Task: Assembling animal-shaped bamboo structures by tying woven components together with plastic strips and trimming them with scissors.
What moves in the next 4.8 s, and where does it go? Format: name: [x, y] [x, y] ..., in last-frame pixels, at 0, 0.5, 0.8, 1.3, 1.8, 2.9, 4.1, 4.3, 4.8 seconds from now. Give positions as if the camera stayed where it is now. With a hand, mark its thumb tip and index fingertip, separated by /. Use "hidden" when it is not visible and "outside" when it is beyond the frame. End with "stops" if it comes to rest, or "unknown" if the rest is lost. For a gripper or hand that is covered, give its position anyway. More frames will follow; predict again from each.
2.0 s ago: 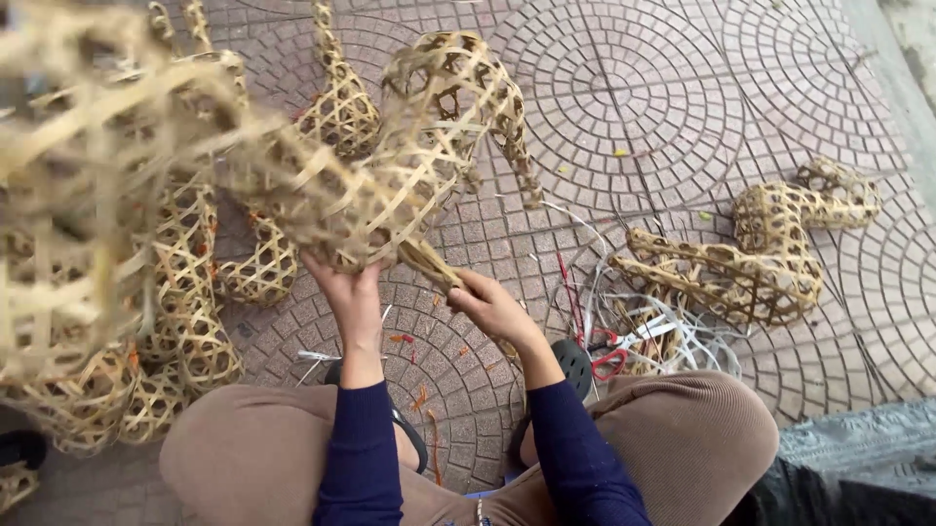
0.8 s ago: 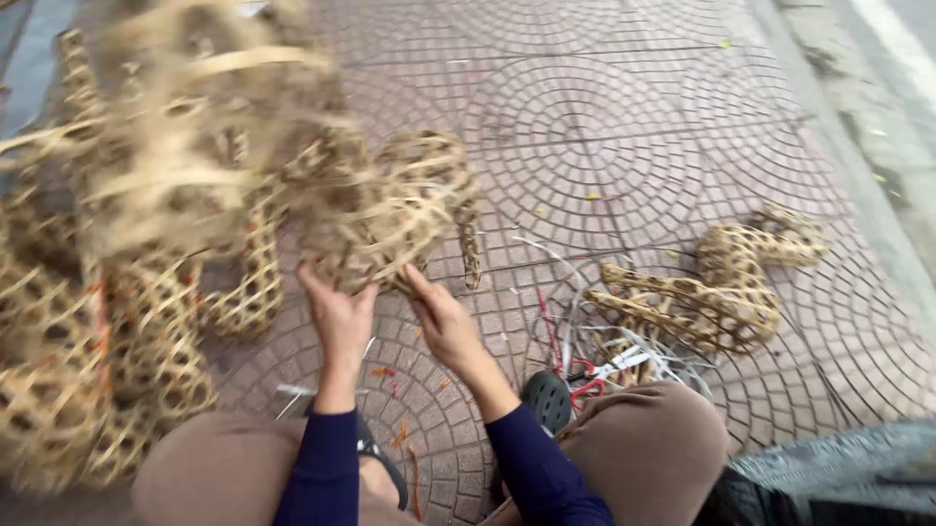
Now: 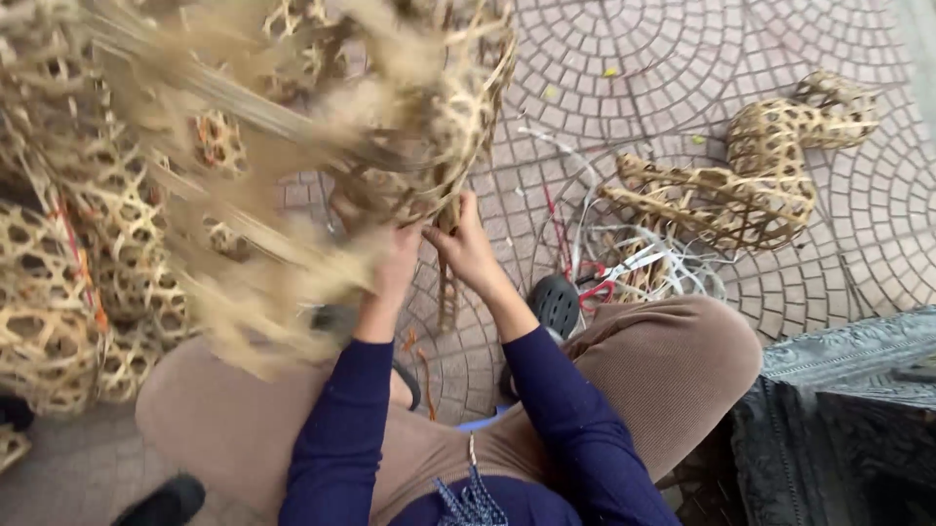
woven bamboo horse frame: [402, 131] [400, 142] [382, 129] [383, 131] [408, 130] [416, 127] [465, 195] [460, 202] [456, 191]
left hand: [411, 208]/[416, 199] [431, 193]/[393, 171] [399, 199]/[331, 151] [399, 214]/[337, 170] [420, 216]/[366, 187] [422, 209]/[395, 194] [412, 230]/[402, 234] [422, 223]/[420, 234] [428, 212]/[427, 227]
right hand: [420, 227]/[444, 194] [421, 202]/[439, 184] [431, 207]/[449, 203] [425, 239]/[427, 239] [419, 235]/[439, 241] [412, 237]/[425, 228] [426, 263]/[439, 240] [429, 270]/[441, 238] [467, 265]/[476, 235]

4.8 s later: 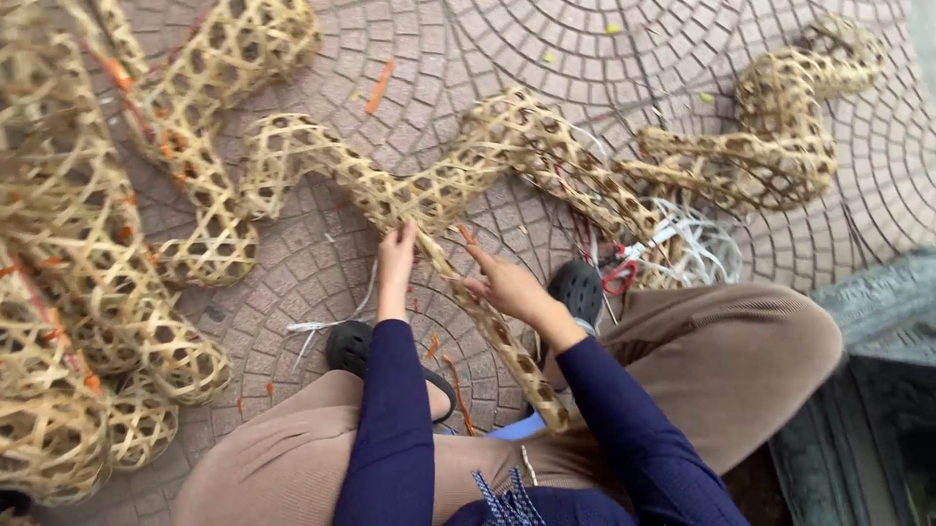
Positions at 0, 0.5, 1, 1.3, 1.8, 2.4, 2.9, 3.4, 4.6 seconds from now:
thin bamboo splint: hidden hidden hidden [597, 295] [668, 337] [612, 297] [517, 230] [503, 241] [547, 383]
red bamboo splint piece: hidden hidden hidden hidden hidden hidden [323, 311] [348, 300] [302, 364]
left hand: [414, 219]/[413, 231] [489, 204]/[484, 193] [657, 298]/[662, 275] [650, 287]/[647, 267] [663, 302]/[675, 280] [638, 300]/[653, 265] [479, 239]/[488, 225] [487, 251]/[494, 237] [379, 293]/[386, 300]
right hand: [469, 282]/[472, 244] [782, 298]/[770, 273] [602, 302]/[600, 305] [601, 288]/[602, 288] [644, 320]/[643, 319] [833, 340]/[829, 317] [541, 246]/[538, 225] [505, 245]/[514, 243] [549, 392]/[535, 389]

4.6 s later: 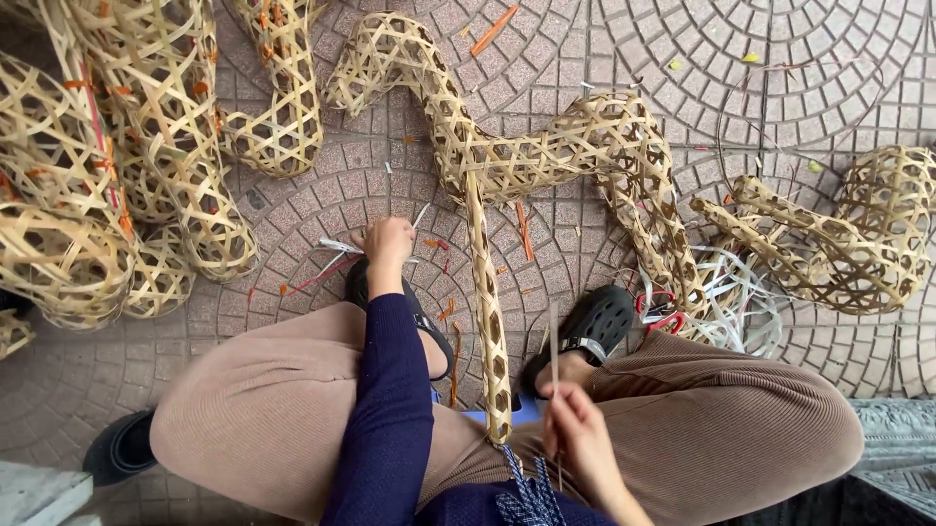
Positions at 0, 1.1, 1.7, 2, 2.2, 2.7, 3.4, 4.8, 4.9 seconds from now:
woven bamboo horse frame: [526, 161] [529, 162] [529, 165] [531, 166] [528, 168] [523, 170] [528, 178] [520, 186] [520, 184]
thin bamboo splint: [556, 387] [492, 271] [492, 267] [493, 264] [492, 261] [488, 256] [493, 262] [483, 252] [484, 252]
red bamboo splint piece: [314, 278] hidden [357, 264] stops
left hand: [410, 233]/[413, 243] [483, 206]/[484, 208] [473, 201]/[485, 211] [472, 204]/[484, 211] [473, 206]/[486, 211] [471, 194]/[469, 200] [478, 201]/[476, 213] [453, 184]/[439, 183] [465, 180]/[439, 168]
right hand: [555, 397]/[541, 388] [501, 301]/[499, 270] [500, 302]/[496, 272] [503, 313]/[498, 284] [503, 297]/[496, 272] [507, 309]/[500, 277] [510, 305]/[506, 282] [500, 292]/[496, 274] [499, 292]/[495, 274]

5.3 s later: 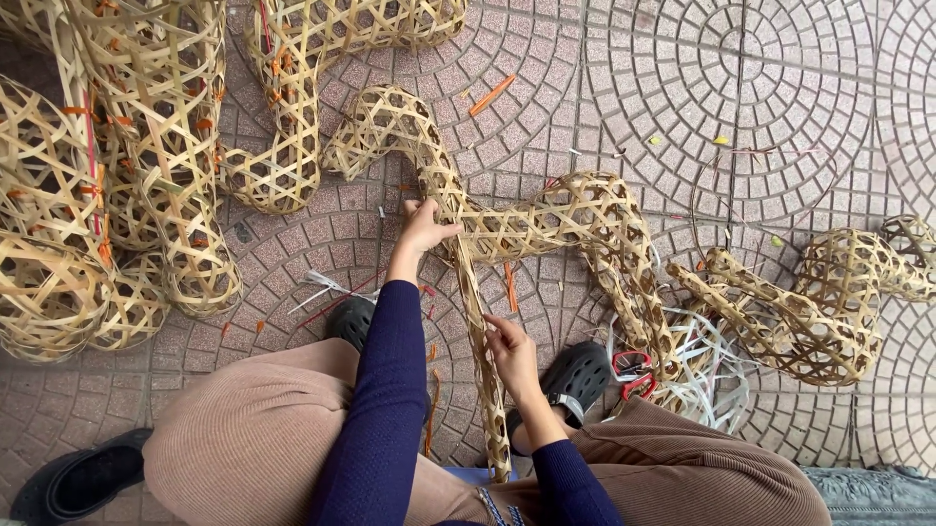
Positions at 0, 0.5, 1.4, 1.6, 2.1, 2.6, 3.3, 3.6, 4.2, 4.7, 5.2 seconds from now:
knotted white plastic strip: [329, 285] [329, 285] [329, 285] [329, 285] [329, 285] [329, 285] [329, 285] [329, 285] [329, 285] [329, 285] [360, 271]
thin bamboo splint: [471, 289] [471, 290] [464, 284] [465, 281] [463, 279] [467, 278] [461, 265] [459, 254] hidden hidden hidden
left hand: [463, 231]/[441, 216] [459, 223]/[445, 222] [445, 212]/[445, 228] [445, 212]/[446, 229] [458, 213]/[448, 229] [456, 210]/[449, 225] [452, 208]/[445, 220] [451, 207]/[446, 221] [454, 205]/[443, 213] [455, 202]/[444, 199] [417, 261]/[410, 261]
right hand: [485, 335]/[481, 317] [485, 335]/[481, 316] [474, 322]/[470, 305] [473, 319]/[471, 302] [470, 336]/[466, 304] [477, 323]/[474, 306] [465, 292]/[461, 279] [463, 286]/[460, 271] [510, 292]/[517, 283] [509, 305]/[507, 310] [525, 294]/[519, 293]

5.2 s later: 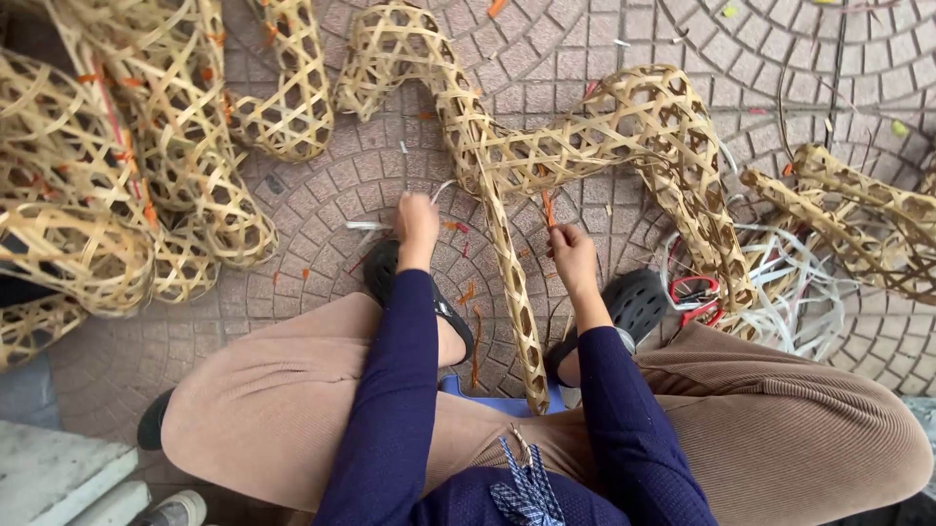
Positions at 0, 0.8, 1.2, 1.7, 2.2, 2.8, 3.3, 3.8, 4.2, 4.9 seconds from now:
red-handled scissors: [699, 298] [699, 298] [699, 298] [699, 298] [699, 298] [699, 298] [700, 279] [700, 261] [692, 249] [699, 343]
knotted white plastic strip: [383, 225] [572, 231] [624, 232] [619, 233] [606, 219] [602, 206] [607, 200] [559, 171] [539, 174] [583, 193]
left hand: [438, 207]/[431, 208] [565, 209]/[571, 186] [598, 249]/[607, 237] [604, 252]/[613, 244] [606, 221]/[604, 209] [607, 217]/[608, 201] [606, 210]/[614, 192] [583, 190]/[590, 180] [570, 187]/[572, 177] [587, 205]/[591, 188]
right hand: [555, 230]/[549, 229] [567, 235]/[580, 222] [625, 243]/[648, 214] [636, 227]/[642, 221] [615, 233]/[620, 227] [661, 224]/[666, 215] [786, 289]/[789, 272] [721, 307]/[720, 293] [700, 273]/[720, 268] [742, 385]/[728, 358]

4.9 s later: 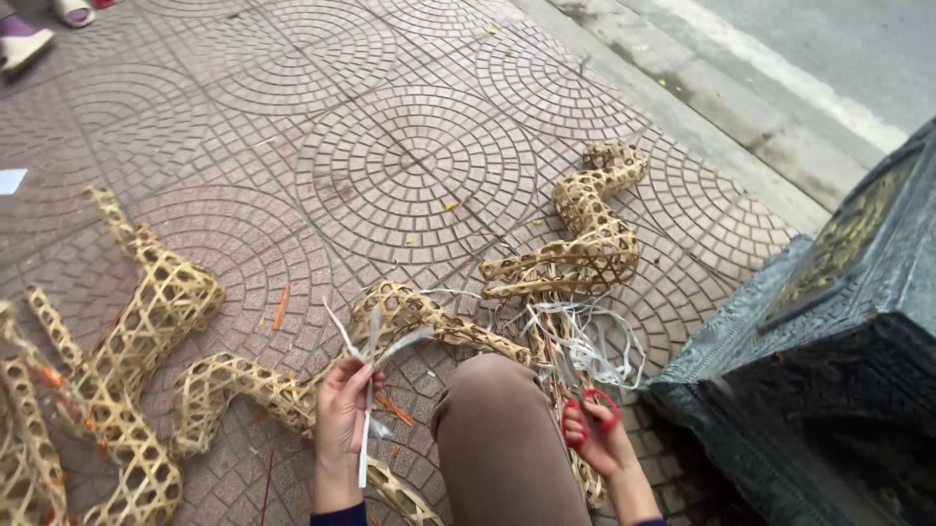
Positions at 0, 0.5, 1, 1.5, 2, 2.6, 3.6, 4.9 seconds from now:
woven bamboo horse frame: [358, 351] [358, 351] [358, 351] [358, 351] [358, 351] [358, 351] [348, 374] [387, 391]
red-handled scissors: [582, 402] [525, 461] [479, 467] [472, 428] [456, 427] [470, 423] stops
knotted white plastic strip: [369, 365] [376, 369] [400, 388] [424, 401] [419, 386] [397, 351] [326, 428] hidden
left hand: [369, 370]/[366, 360] [373, 372]/[368, 363] [404, 391]/[398, 381] [443, 410]/[429, 399] [430, 389]/[410, 379] [425, 407]/[416, 391] [327, 450]/[318, 436] [341, 436]/[350, 432]
right hand: [589, 403]/[570, 393] [528, 513]/[505, 477] [458, 498]/[449, 462] [457, 470]/[458, 451] [453, 434]/[438, 449] [403, 349]/[392, 354] [331, 430]/[324, 429] [385, 444]/[379, 445]

